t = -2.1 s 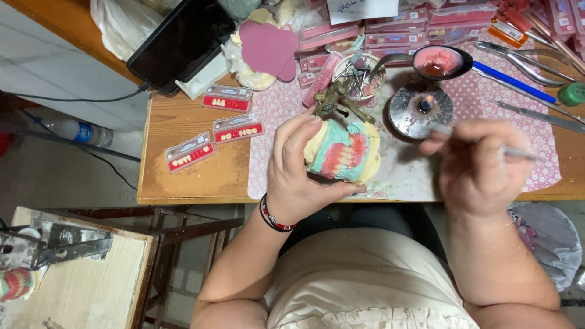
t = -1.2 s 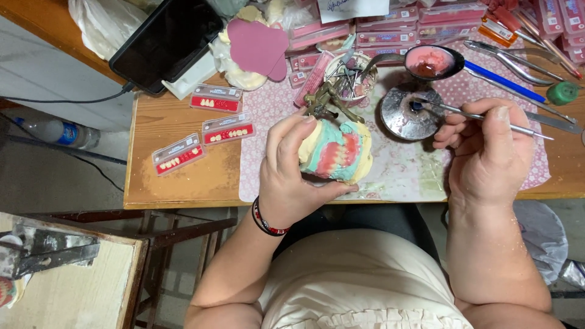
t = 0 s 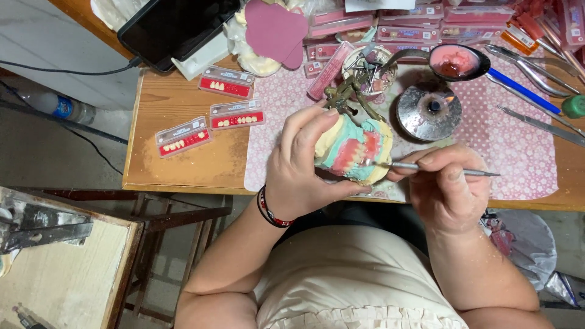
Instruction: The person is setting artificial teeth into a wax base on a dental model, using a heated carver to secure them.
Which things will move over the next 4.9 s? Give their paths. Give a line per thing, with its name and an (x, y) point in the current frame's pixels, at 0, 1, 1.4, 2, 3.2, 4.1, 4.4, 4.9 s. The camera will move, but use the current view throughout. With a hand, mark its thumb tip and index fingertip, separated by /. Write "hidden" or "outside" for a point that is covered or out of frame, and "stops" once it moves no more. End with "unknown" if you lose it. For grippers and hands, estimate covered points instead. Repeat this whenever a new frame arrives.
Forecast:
metal wax carver: (430, 169) (435, 167) (433, 168) (435, 163) (466, 146) (448, 174) (517, 133) (516, 116)
right hand: (447, 169)/(424, 164) (451, 167)/(429, 164) (451, 168)/(429, 165) (451, 160)/(430, 160) (492, 144)/(464, 140) (455, 178)/(431, 170) (525, 125)/(498, 124) (534, 100)/(505, 110)

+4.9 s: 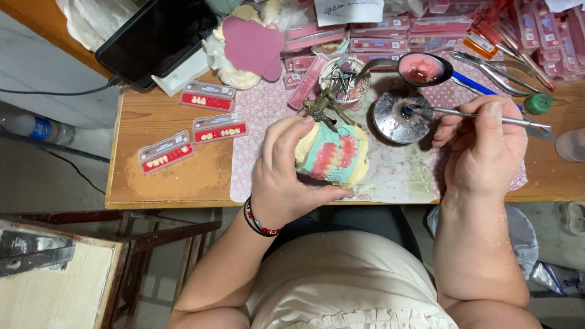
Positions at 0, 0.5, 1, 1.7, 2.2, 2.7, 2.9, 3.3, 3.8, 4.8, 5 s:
metal wax carver: (479, 117) (475, 118) (475, 118) (417, 169) (420, 165) (416, 162) (415, 167) (418, 161) (409, 176) (482, 98) (481, 104)
right hand: (493, 102)/(470, 111) (488, 106)/(470, 115) (487, 106)/(469, 113) (426, 173)/(407, 165) (432, 169)/(411, 162) (429, 162)/(408, 157) (428, 171)/(408, 164) (436, 159)/(409, 155) (422, 180)/(401, 173) (493, 86)/(468, 85) (507, 98)/(478, 93)

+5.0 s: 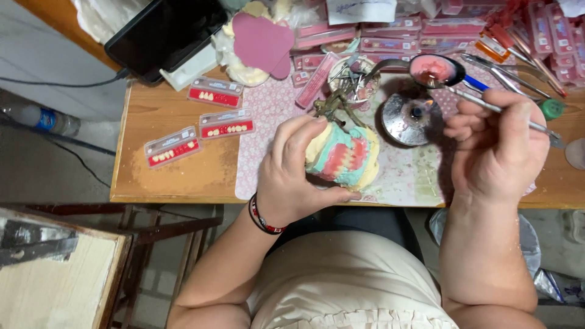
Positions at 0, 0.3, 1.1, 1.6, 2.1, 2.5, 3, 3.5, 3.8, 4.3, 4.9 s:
metal wax carver: (494, 108) (426, 165) (423, 185) (416, 168) (416, 163) (413, 161) (408, 164) (416, 165) (419, 164) (411, 162) (414, 159)
right hand: (521, 102)/(490, 97) (448, 163)/(419, 160) (436, 192)/(414, 184) (438, 164)/(412, 165) (439, 156)/(415, 159) (437, 155)/(413, 158) (431, 156)/(410, 160) (435, 161)/(417, 161) (437, 161)/(418, 161) (432, 154)/(411, 157) (439, 152)/(411, 155)

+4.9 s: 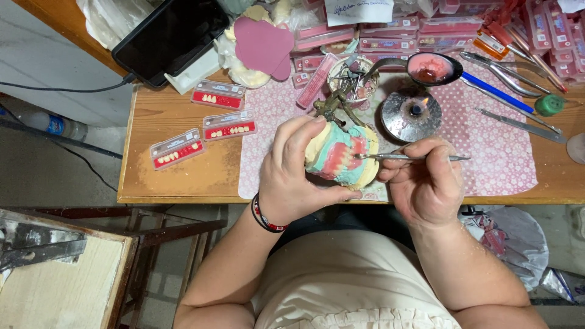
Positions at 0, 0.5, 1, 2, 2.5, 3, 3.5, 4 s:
dental model on articulator: (342, 151) (343, 150) (342, 150) (340, 149) (341, 151) (343, 160) (354, 164) (345, 179)
metal wax carver: (414, 157) (419, 154) (434, 168) (476, 155) (398, 144) (400, 148) (415, 151) (408, 160)
upper pink wax denture: (335, 160) (340, 161) (339, 161) (337, 160) (339, 159) (343, 167) (356, 166) (351, 189)
left hand: (363, 193)/(319, 124) (362, 188)/(322, 125) (361, 189)/(321, 124) (362, 191)/(321, 125) (352, 186)/(321, 125) (355, 205)/(327, 131) (341, 195)/(345, 133) (355, 173)/(355, 131)
right hand: (439, 149)/(411, 153) (441, 151)/(414, 147) (450, 171)/(425, 163) (488, 152)/(455, 138) (361, 198)/(393, 163) (363, 211)/(397, 167) (373, 214)/(413, 167) (366, 230)/(406, 180)

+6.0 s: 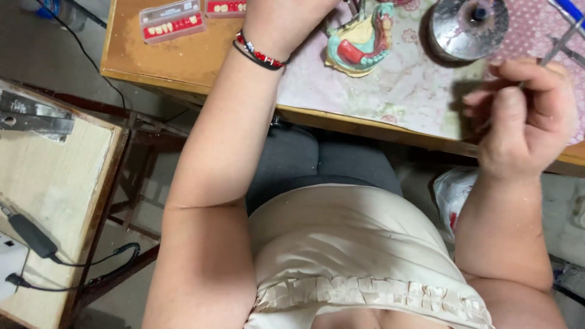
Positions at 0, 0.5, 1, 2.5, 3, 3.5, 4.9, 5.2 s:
metal wax carver: (544, 62) (534, 68) (550, 84) (536, 77) stops
right hand: (505, 83)/(505, 76) (543, 79)/(537, 61) outside outside unknown

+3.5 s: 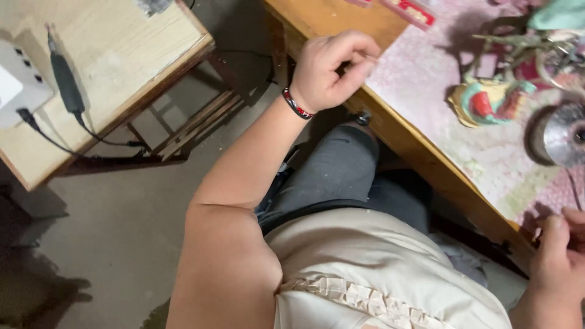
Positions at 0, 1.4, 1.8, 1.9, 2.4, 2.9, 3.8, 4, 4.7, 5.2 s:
dental model on articulator: (498, 78) (498, 78) (498, 78) (498, 78) (498, 78) (498, 78) (498, 78) (498, 78) (494, 88) (480, 101)
upper pink wax denture: hidden hidden hidden hidden hidden hidden (472, 170) (544, 187) outside outside
left hand: (368, 58)/(376, 53) (352, 87)/(353, 79) (375, 74)/(382, 69) (369, 84)/(378, 79) (338, 99)/(348, 95) (295, 111)/(302, 106) (424, 179)/(405, 164) (500, 70)/(496, 41) outside (554, 79)/outside
right hand: (557, 220)/(563, 211) (383, 154)/(382, 150) (384, 145)/(386, 140) (386, 150)/(391, 147) unknown

